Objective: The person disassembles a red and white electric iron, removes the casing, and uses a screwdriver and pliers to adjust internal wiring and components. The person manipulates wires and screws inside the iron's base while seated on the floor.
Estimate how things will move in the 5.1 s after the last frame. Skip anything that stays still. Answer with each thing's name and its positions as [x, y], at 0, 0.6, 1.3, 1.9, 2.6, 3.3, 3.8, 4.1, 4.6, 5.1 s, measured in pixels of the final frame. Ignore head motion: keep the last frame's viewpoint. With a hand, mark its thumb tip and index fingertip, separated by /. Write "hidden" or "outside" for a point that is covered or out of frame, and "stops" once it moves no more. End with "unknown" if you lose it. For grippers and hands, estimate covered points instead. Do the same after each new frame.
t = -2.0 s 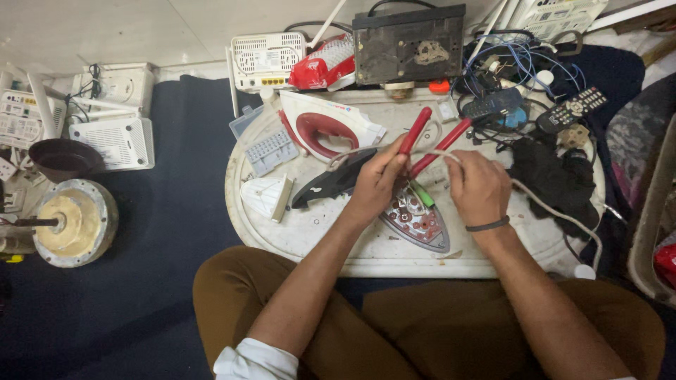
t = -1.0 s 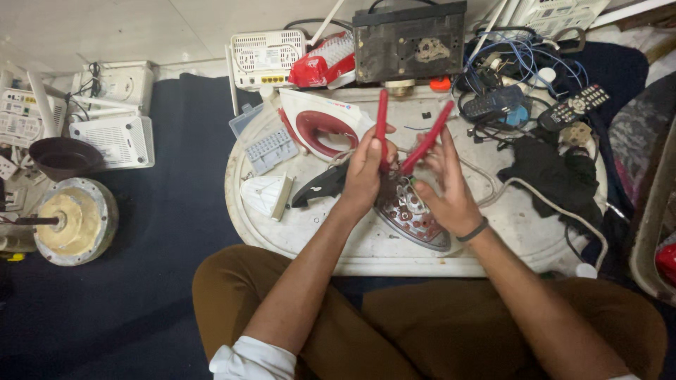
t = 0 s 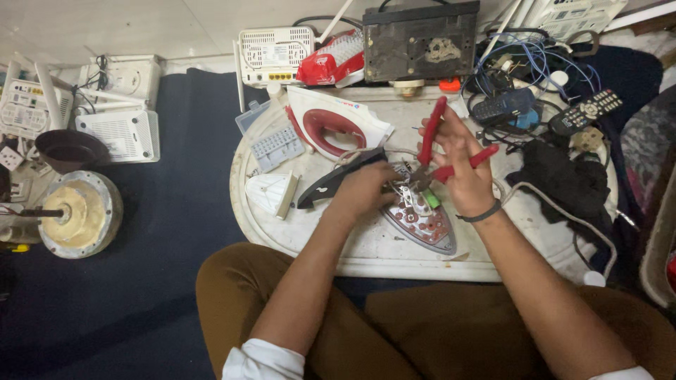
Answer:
red-handled pliers: [436, 160] [429, 164] [427, 164] [426, 166] [422, 175] [421, 162] [417, 164] [424, 166] [421, 167] [427, 172]
left hand: [395, 201]/[400, 179] [401, 193]/[406, 180] [406, 180]/[409, 172] [393, 191]/[408, 180] [394, 196]/[408, 178] [398, 193]/[407, 180] [406, 200]/[410, 178] [402, 200]/[406, 179] [395, 196]/[409, 178] [394, 193]/[407, 182]
right hand: [461, 138]/[446, 109] [448, 145]/[432, 122] [438, 145]/[419, 126] [431, 149]/[415, 146] [429, 152]/[406, 168] [413, 162]/[407, 137] [402, 157]/[411, 148] [412, 169]/[416, 153] [417, 178]/[405, 160] [439, 169]/[412, 164]

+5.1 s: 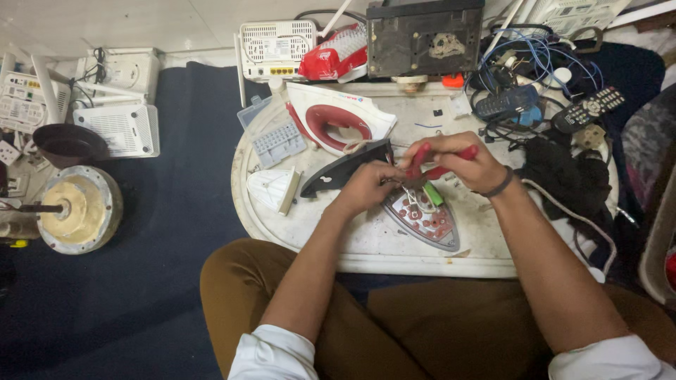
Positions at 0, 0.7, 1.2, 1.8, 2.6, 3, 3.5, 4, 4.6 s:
red-handled pliers: [429, 166] [489, 155] [441, 164] [476, 189] [476, 189] [476, 191] [490, 198] stops
green-handled screwdriver: [431, 192] [431, 192] [431, 192] [431, 192] [431, 192] [431, 192] [431, 192] [431, 180] [428, 176]
right hand: [441, 163]/[414, 158] [492, 126]/[482, 114] [417, 169]/[436, 149] [427, 177]/[448, 161] [437, 182]/[447, 152] [437, 179]/[450, 149] [434, 173]/[439, 159] [416, 181]/[419, 167] [420, 181]/[428, 167]

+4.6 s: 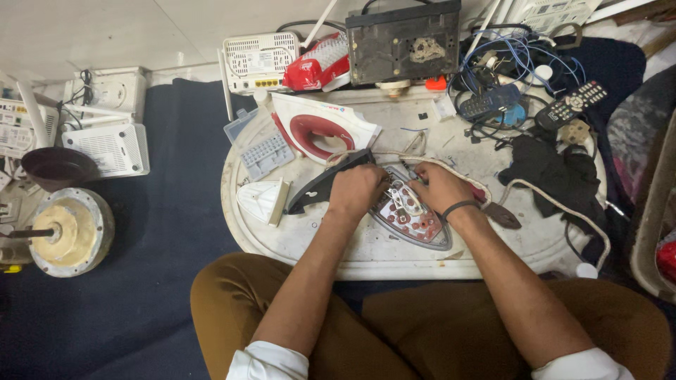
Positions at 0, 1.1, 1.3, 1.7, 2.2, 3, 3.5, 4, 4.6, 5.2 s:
green-handled screwdriver: [416, 179] hidden hidden hidden hidden [412, 196] [415, 194] [417, 193] [422, 198] [424, 196]
left hand: [387, 185]/[384, 180] [373, 185]/[388, 166] [370, 190]/[390, 163] [379, 179]/[390, 173] [378, 181]/[389, 178] [377, 188]/[383, 186] [381, 205]/[379, 195] [384, 200]/[383, 194] [383, 207]/[384, 200] [384, 200]/[385, 196]
right hand: [409, 185]/[417, 170] [416, 183]/[415, 173] [418, 178]/[419, 170] [419, 178]/[418, 173] [418, 184]/[416, 175] [397, 203]/[405, 185] [402, 208]/[407, 188] [400, 213]/[404, 189] [408, 209]/[414, 209] [408, 204]/[414, 207]

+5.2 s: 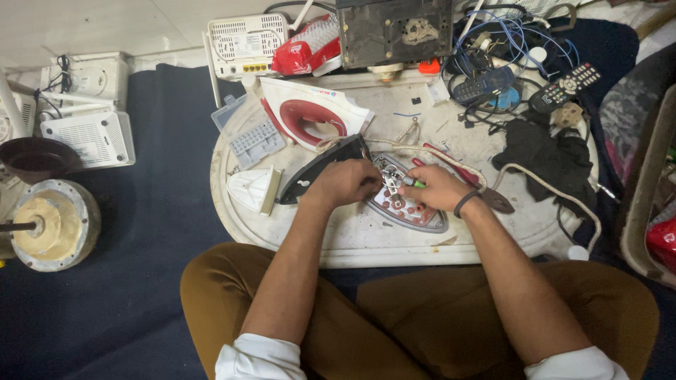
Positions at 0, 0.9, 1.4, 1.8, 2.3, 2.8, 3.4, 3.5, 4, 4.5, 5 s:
iron soleplate with wiring: [402, 196] [387, 193] [386, 193] [386, 193] [386, 193] [386, 193] [391, 198] [391, 197] [393, 202] stops
black plastic iron cover: [309, 172] [342, 170] [346, 172] [347, 174] [345, 172] [342, 173] [346, 200] [346, 199] [346, 198] [349, 203] [352, 203]
green-handled screwdriver: [415, 184] [397, 181] [399, 182] [398, 180] [401, 177] [397, 179] [395, 180] [395, 178] [398, 178] stops
left hand: [374, 189]/[375, 184] [338, 122]/[346, 109] [350, 141]/[350, 124] [349, 147]/[362, 134] [351, 147]/[354, 131] [349, 144]/[357, 129] [352, 134]/[359, 124] [352, 136]/[358, 126] [361, 143]/[361, 131] [360, 161]/[367, 160] [359, 160]/[368, 143]
right hand: [398, 192]/[405, 195] [378, 194]/[389, 172] [384, 181]/[388, 180] [384, 179]/[391, 175] [387, 176]/[393, 177] [372, 181]/[383, 143] [376, 181]/[377, 171] [378, 182]/[379, 175] [382, 181]/[379, 167] [387, 185]/[382, 173] [387, 186]/[383, 174]

